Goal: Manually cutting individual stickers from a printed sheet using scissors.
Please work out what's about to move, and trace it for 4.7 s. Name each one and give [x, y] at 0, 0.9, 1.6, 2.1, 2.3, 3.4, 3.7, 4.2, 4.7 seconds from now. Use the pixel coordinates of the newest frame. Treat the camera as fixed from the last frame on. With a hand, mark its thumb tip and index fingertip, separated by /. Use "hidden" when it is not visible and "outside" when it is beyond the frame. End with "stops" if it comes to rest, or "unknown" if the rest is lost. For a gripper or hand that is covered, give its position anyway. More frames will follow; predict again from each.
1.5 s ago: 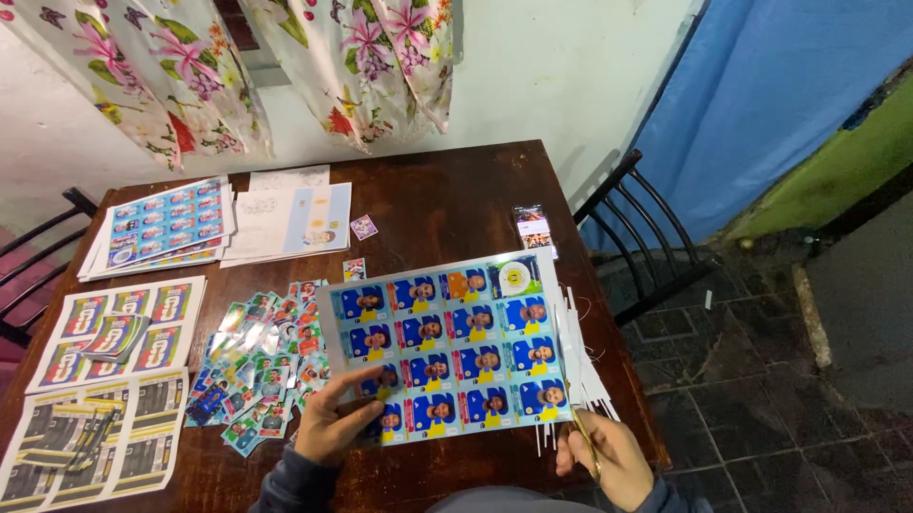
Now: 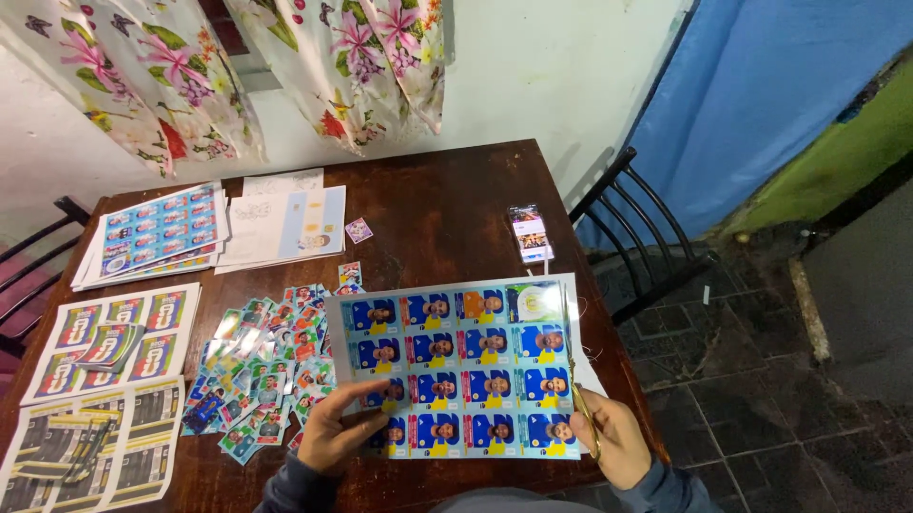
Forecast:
sticker sheet of blue-shirted football players: [459, 369] [458, 368] [451, 360] [454, 309] [451, 301] [405, 260] stops
gold-handled scissors: [576, 393] [575, 392] [596, 299] [554, 261] [551, 262] [537, 393] stops
left hand: [379, 420]/[382, 384] [380, 420]/[382, 384] [372, 393]/[386, 367] [349, 345]/[347, 322] [415, 390]/[415, 366] [393, 354]/[383, 317] stops
right hand: [570, 412]/[554, 395] [565, 416]/[560, 424] [573, 341]/[592, 335] [532, 314]/[533, 306] [523, 310]/[520, 296] [542, 428]/[537, 437] stops

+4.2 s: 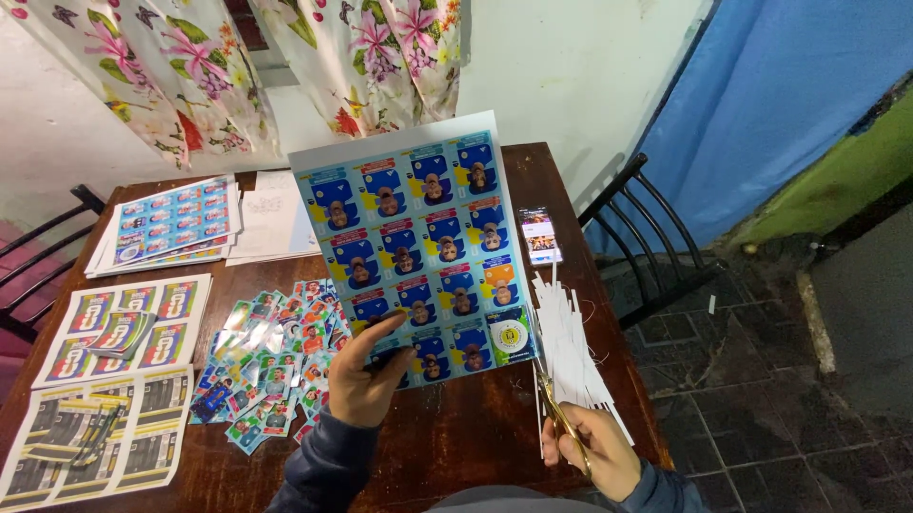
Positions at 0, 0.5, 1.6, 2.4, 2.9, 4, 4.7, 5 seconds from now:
sticker sheet of blue-shirted football players: [422, 259] [421, 257] [418, 265] [421, 288] [441, 306] [434, 306] [456, 331] [457, 330]
left hand: [410, 354]/[402, 317] [409, 353]/[399, 317] [406, 358]/[396, 322] [392, 376]/[387, 337] [413, 394]/[410, 354] [415, 397]/[411, 359] [425, 414]/[424, 376] [425, 414]/[425, 376]
right hand: [554, 433]/[546, 438] [555, 430]/[549, 436] [549, 436]/[554, 446] [574, 420]/[569, 452] [550, 429]/[534, 433] [538, 433]/[543, 438] [543, 416]/[537, 408] [540, 414]/[547, 421]

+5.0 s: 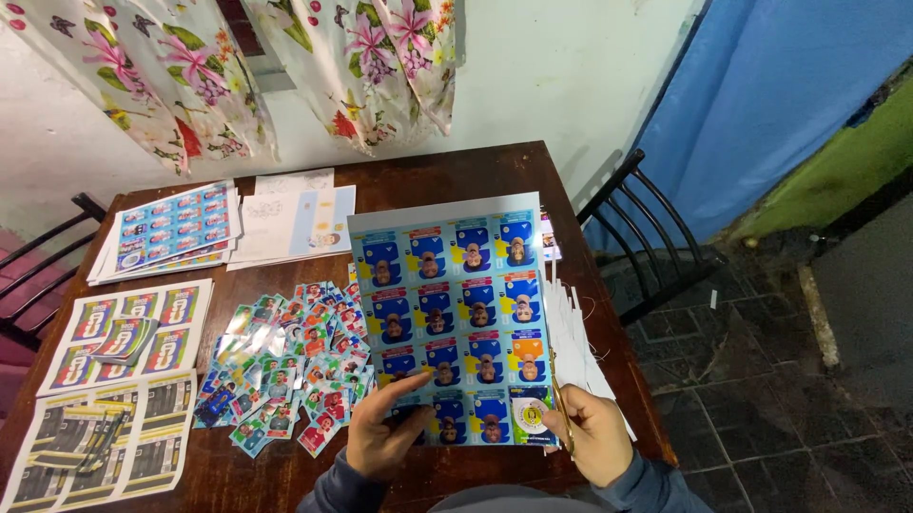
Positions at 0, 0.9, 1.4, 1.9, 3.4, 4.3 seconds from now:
sticker sheet of blue-shirted football players: [456, 329] [474, 344] [479, 346] [485, 358] [445, 301] [412, 295]
gold-handled scissors: [558, 396] [567, 382] [570, 381] [576, 372] [591, 261] [565, 393]
left hand: [427, 413]/[425, 376] [438, 427]/[438, 386] [440, 428]/[441, 388] [444, 434]/[447, 396] [345, 385]/[348, 362] [362, 372]/[354, 344]
right hand: [542, 412]/[549, 419] [551, 398]/[555, 406] [552, 395]/[551, 397] [561, 382]/[556, 389] [566, 301]/[568, 290] [574, 426]/[567, 437]

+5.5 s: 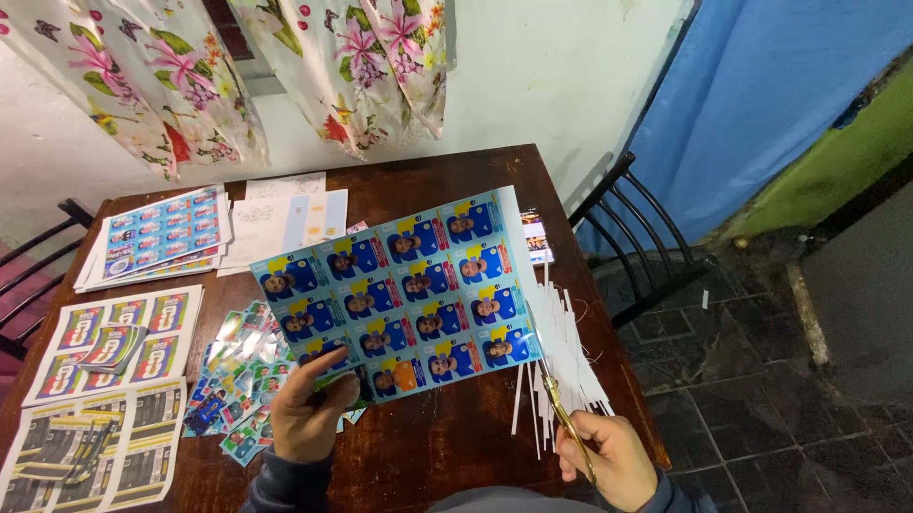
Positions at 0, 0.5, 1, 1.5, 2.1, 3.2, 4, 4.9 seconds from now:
sticker sheet of blue-shirted football players: [404, 304] [402, 305] [405, 314] [426, 335] [423, 334] [443, 352] [445, 353] [436, 341]
gold-handled scissors: [555, 398] [553, 398] [554, 402] [563, 409] [562, 408] [569, 393] [570, 396] [571, 410]
left hand: [351, 385]/[343, 354] [352, 386]/[342, 356] [354, 394]/[348, 361] [369, 407]/[366, 374] [368, 406]/[364, 374] [379, 416]/[379, 383] [382, 417]/[382, 384] [378, 412]/[375, 379]
right hand: [561, 438]/[562, 449] [557, 439]/[560, 449] [567, 436]/[563, 451] [553, 426]/[553, 439] [551, 427]/[557, 439] [562, 408]/[545, 396] [558, 414]/[552, 413] [570, 438]/[558, 428]

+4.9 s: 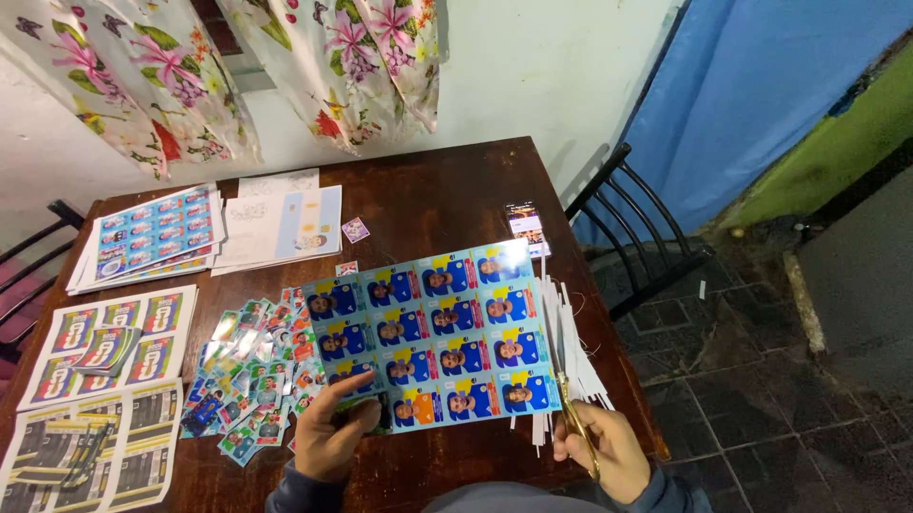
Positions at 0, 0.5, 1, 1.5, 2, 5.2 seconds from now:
sticker sheet of blue-shirted football players: [431, 338] [431, 339] [429, 339] [425, 340] [427, 342] [302, 329]
gold-handled scissors: [568, 403] [569, 408] [568, 409] [565, 409] [564, 410] [512, 406]
left hand: [374, 410]/[370, 377] [372, 412]/[369, 379] [372, 413]/[367, 380] [370, 414]/[366, 382] [372, 415]/[366, 383] [307, 399]/[277, 364]
right hand: [566, 431]/[555, 422] [563, 427]/[548, 412] [556, 426]/[556, 432] [557, 427]/[545, 419] [549, 425]/[555, 436] [546, 447]/[545, 449]

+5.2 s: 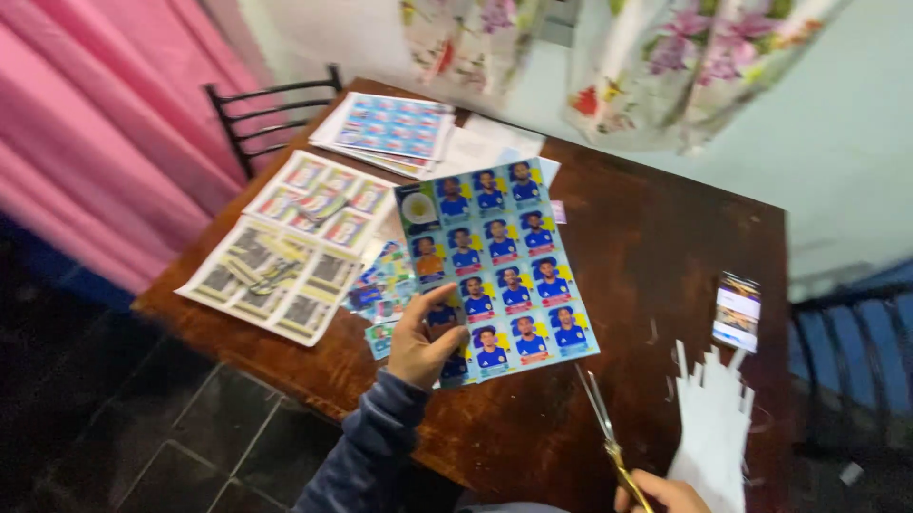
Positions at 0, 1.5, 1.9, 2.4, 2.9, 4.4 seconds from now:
sticker sheet of blue-shirted football players: [492, 271] [551, 279] [549, 279] [545, 282] [545, 289] [552, 324]
gold-handled scissors: [613, 450] [615, 427] stops
left hand: [466, 332]/[457, 288] [512, 340]/[510, 292] [510, 340]/[508, 293] [509, 341]/[507, 295] [508, 345]/[506, 299] [518, 379]/[515, 333]
right hand: [632, 512]/[629, 512] [634, 470]/[611, 478] [617, 473]/[616, 487] [611, 475]/[613, 488] [624, 469]/[623, 491] [614, 447]/[607, 466]

